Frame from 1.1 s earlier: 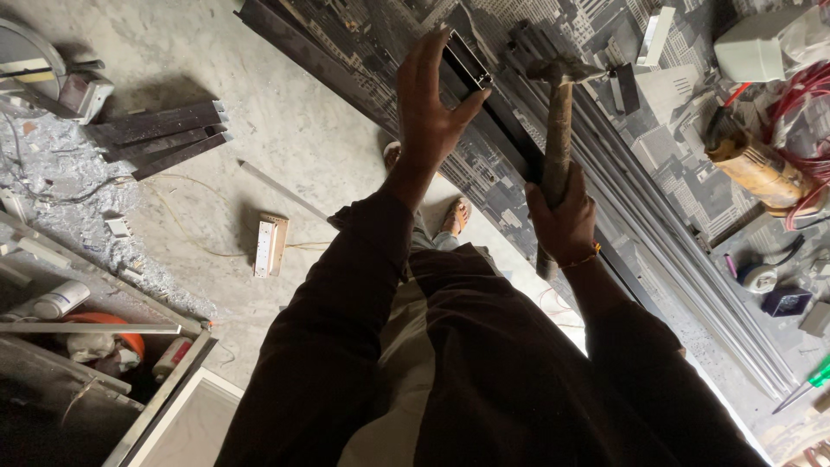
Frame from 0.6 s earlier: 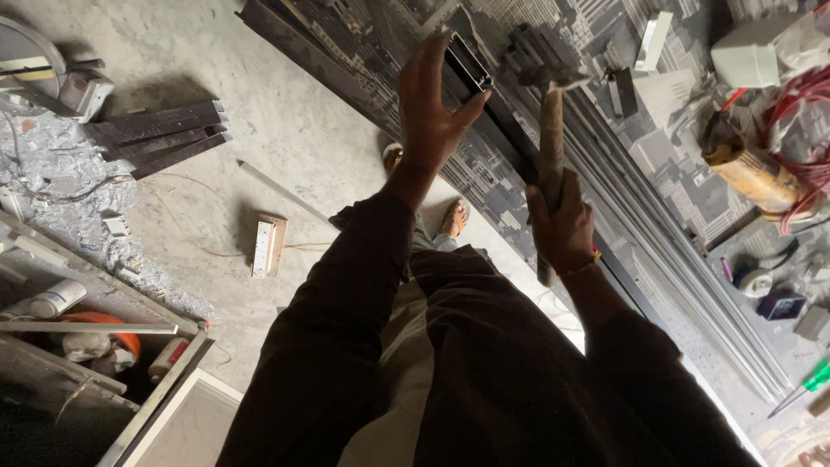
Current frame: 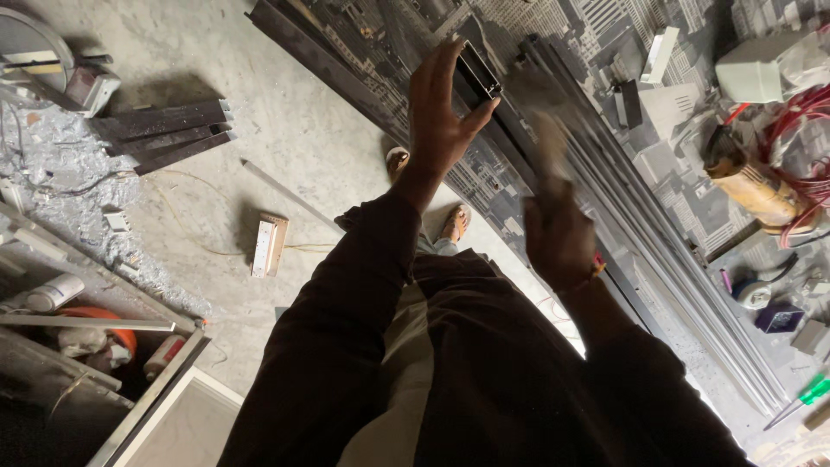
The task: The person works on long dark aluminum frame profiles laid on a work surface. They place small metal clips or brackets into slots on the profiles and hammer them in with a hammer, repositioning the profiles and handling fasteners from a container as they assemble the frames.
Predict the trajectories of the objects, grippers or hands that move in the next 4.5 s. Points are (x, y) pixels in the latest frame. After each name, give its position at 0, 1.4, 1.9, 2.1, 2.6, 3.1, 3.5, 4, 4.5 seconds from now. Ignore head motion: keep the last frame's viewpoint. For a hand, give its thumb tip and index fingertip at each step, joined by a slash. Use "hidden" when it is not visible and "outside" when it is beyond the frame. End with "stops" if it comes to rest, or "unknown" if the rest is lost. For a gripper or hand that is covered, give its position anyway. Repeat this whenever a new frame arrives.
hammer with worn wooden handle: (551, 162) (657, 104) (653, 116) stops
long dark aluminum frame profile: (610, 279) (610, 279) (597, 254) (603, 260) (614, 294) (610, 320) (629, 308) (663, 317) (727, 404)
short hollow rectangular aluminum piece: (476, 74) outside outside outside hidden hidden hidden hidden hidden
left hand: (495, 99)/(457, 43) outside (443, 134)/(424, 89) (480, 184)/(447, 143) (521, 170)/(531, 135) (511, 165)/(513, 141) (460, 112)/(423, 89) (511, 179)/(539, 131) (513, 204)/(535, 174)
right hand: (534, 200)/(550, 186) (642, 143)/(670, 121) (564, 261)/(590, 242) (584, 263)/(597, 245) (620, 233)/(590, 246) (610, 262)/(591, 260) (574, 264)/(601, 243) (557, 250)/(585, 237) (624, 338)/(663, 337)

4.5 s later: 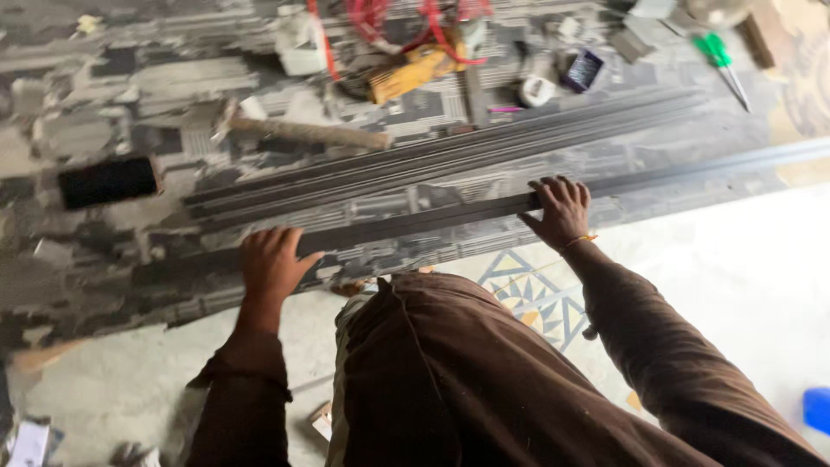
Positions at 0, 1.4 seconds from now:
left hand: (321, 256)/(300, 230) (430, 218)/(400, 217)
right hand: (520, 215)/(532, 183) (576, 200)/(566, 183)

